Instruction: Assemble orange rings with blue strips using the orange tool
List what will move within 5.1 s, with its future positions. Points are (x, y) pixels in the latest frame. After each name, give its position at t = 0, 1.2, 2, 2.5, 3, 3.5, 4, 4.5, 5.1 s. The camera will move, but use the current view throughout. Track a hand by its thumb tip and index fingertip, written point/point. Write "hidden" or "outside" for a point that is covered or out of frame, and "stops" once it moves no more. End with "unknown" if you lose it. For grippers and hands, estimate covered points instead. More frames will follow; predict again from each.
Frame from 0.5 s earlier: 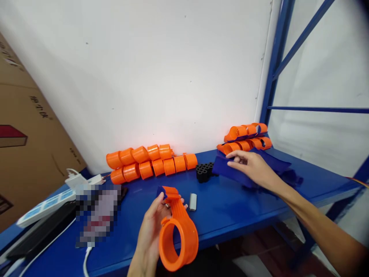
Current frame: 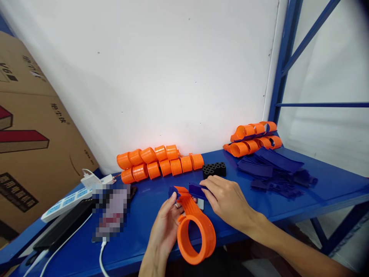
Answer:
orange tape dispenser ring: (195, 229) (193, 237) (187, 212) (198, 190) (237, 137) (227, 150) stops
blue plastic strip: (197, 191) (190, 197) (187, 184) (188, 182) (223, 140) hidden hidden hidden hidden
left hand: (179, 192)/(184, 194) (185, 195)/(181, 194) (176, 190)/(182, 189) (179, 193)/(177, 179) (187, 189)/(188, 185) (190, 191)/(190, 186) (192, 192)/(191, 187) (192, 192)/(194, 189) (190, 193)/(193, 191)
right hand: (206, 188)/(200, 189) (203, 203)/(194, 199) (197, 235)/(199, 221) (205, 212)/(215, 211) (241, 138)/(250, 140) (223, 145)/(226, 144) (222, 146)/(225, 142) (224, 141)/(224, 139) (192, 159)/(194, 156)

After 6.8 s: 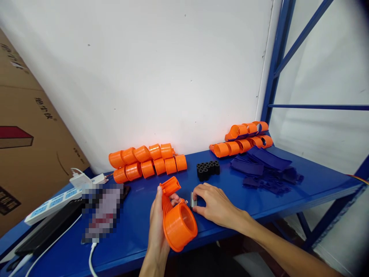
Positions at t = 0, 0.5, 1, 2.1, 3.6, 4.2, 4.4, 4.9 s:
orange tape dispenser ring: (178, 220) (178, 224) (182, 225) (189, 227) (190, 223) (192, 227) (196, 227) (194, 217)
serrated metal blade: (194, 200) (199, 186) (202, 177) (191, 177) (180, 180) (182, 182) (183, 182) (174, 181)
black roller: hidden hidden hidden hidden (202, 170) (185, 187) (184, 188) (176, 184)
left hand: (164, 186)/(175, 196) (165, 186)/(179, 201) (170, 186)/(184, 202) (175, 187)/(187, 209) (176, 186)/(184, 204) (179, 189)/(188, 200) (188, 194)/(189, 189) (184, 187)/(185, 197)
right hand: (196, 207)/(195, 203) (201, 189)/(200, 188) (207, 174)/(205, 178) (198, 178)/(193, 179) (208, 174)/(206, 169) (189, 187)/(193, 189) (192, 187)/(192, 188) (230, 177)/(226, 178)

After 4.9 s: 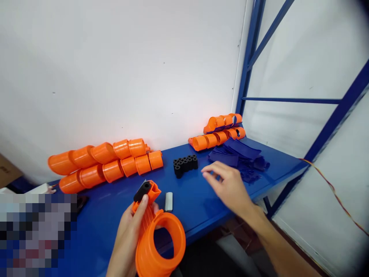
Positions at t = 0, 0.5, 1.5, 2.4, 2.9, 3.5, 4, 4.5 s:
orange tape dispenser ring: (159, 237) (160, 238) (158, 256) (166, 253) (186, 244) (188, 241) (184, 239) (150, 220)
serrated metal blade: (139, 189) (143, 187) (151, 192) (152, 194) hidden hidden hidden hidden
black roller: (142, 192) (145, 193) (152, 198) (153, 202) (170, 205) (169, 211) (165, 206) hidden
small blue end cap: hidden (225, 175) (176, 190) (175, 199) (186, 193) (186, 205) (182, 205) (137, 189)
left hand: (151, 195)/(155, 205) (155, 196)/(159, 208) (157, 201)/(163, 200) (163, 205)/(160, 211) (177, 211)/(170, 202) (177, 211)/(166, 207) (177, 209)/(165, 199) (151, 199)/(148, 193)
right hand: (206, 175)/(202, 176) (225, 178)/(223, 170) (173, 197)/(170, 182) (173, 201)/(175, 206) (184, 199)/(182, 201) (180, 256)/(184, 188) (172, 273)/(180, 187) (227, 151)/(227, 152)

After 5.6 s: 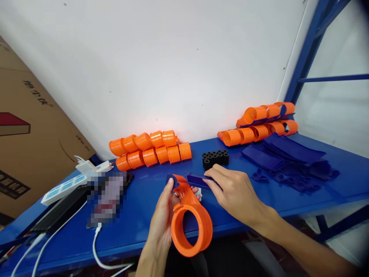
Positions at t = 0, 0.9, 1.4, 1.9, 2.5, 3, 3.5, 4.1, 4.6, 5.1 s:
orange tape dispenser ring: (190, 222) (189, 233) (190, 237) (192, 236) (191, 237) (193, 236) (184, 217) (199, 178) (237, 109) (238, 115)
blue plastic strip: (198, 182) (186, 188) (189, 190) (191, 191) (192, 190) (191, 191) (186, 189) (192, 190) hidden hidden
small blue end cap: (172, 181) (172, 185) (175, 187) (178, 187) (177, 187) (178, 187) (165, 178) hidden hidden hidden
left hand: (175, 178)/(188, 183) (179, 182)/(179, 183) (182, 183)/(180, 185) (182, 185)/(179, 182) (182, 185)/(182, 184) (181, 184)/(178, 182) (165, 182)/(180, 183) (175, 181)/(172, 166) (190, 184)/(191, 180) (191, 183)/(193, 181)
right hand: (207, 177)/(205, 181) (200, 195)/(190, 187) (202, 194)/(190, 186) (204, 196)/(191, 186) (203, 197)/(190, 188) (204, 199)/(189, 190) (203, 235)/(201, 237) (206, 199)/(218, 198) (241, 105)/(246, 107) (236, 112)/(239, 114)

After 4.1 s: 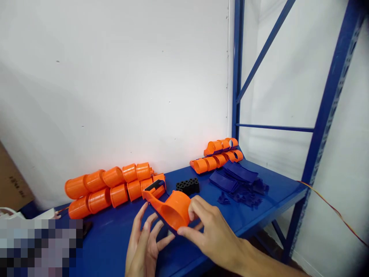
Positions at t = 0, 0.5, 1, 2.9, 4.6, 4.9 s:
orange tape dispenser ring: (173, 208) (200, 147) (203, 150) stops
orange tape dispenser ring: (144, 171) (144, 171) (144, 171) (154, 251) (163, 259) (166, 264)
left hand: (151, 216)/(148, 202) (166, 217)/(167, 215) (166, 217)/(169, 216) (146, 217)/(155, 229) (149, 217)/(156, 218) unknown
right hand: (180, 231)/(190, 226) (204, 143)/(208, 143) (203, 147)/(205, 148) (181, 238)/(175, 222) (173, 214)/(167, 213) (171, 236)/(171, 231)

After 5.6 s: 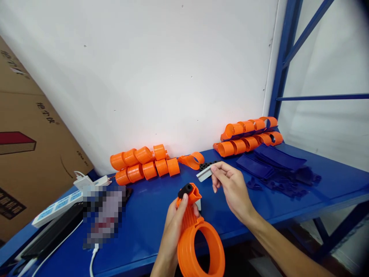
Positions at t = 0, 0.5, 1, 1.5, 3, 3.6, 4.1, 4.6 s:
orange tape dispenser ring: (198, 241) (204, 242) (203, 244) (201, 239) (190, 227) (193, 231) (195, 233) (197, 239)
serrated metal blade: (205, 173) (199, 179) (193, 182) (188, 182) hidden hidden hidden hidden
black roller: (185, 191) (187, 192) (187, 193) (184, 190) (173, 183) (177, 184) (179, 185) (183, 188)
small blue end cap: hidden hidden hidden hidden hidden (251, 183) (237, 167) (194, 186)
left hand: (189, 193)/(198, 197) (192, 194)/(199, 198) (194, 195)/(201, 204) (189, 193)/(197, 209) (177, 190)/(186, 191) (181, 190)/(189, 190) (181, 191)/(190, 192) (188, 191)/(193, 192)
right hand: (211, 166)/(210, 174) (208, 173)/(206, 180) (201, 181)/(197, 186) (197, 191)/(187, 181) (224, 181)/(226, 186) (258, 191)/(251, 189) (240, 167)/(240, 164) (197, 185)/(194, 178)

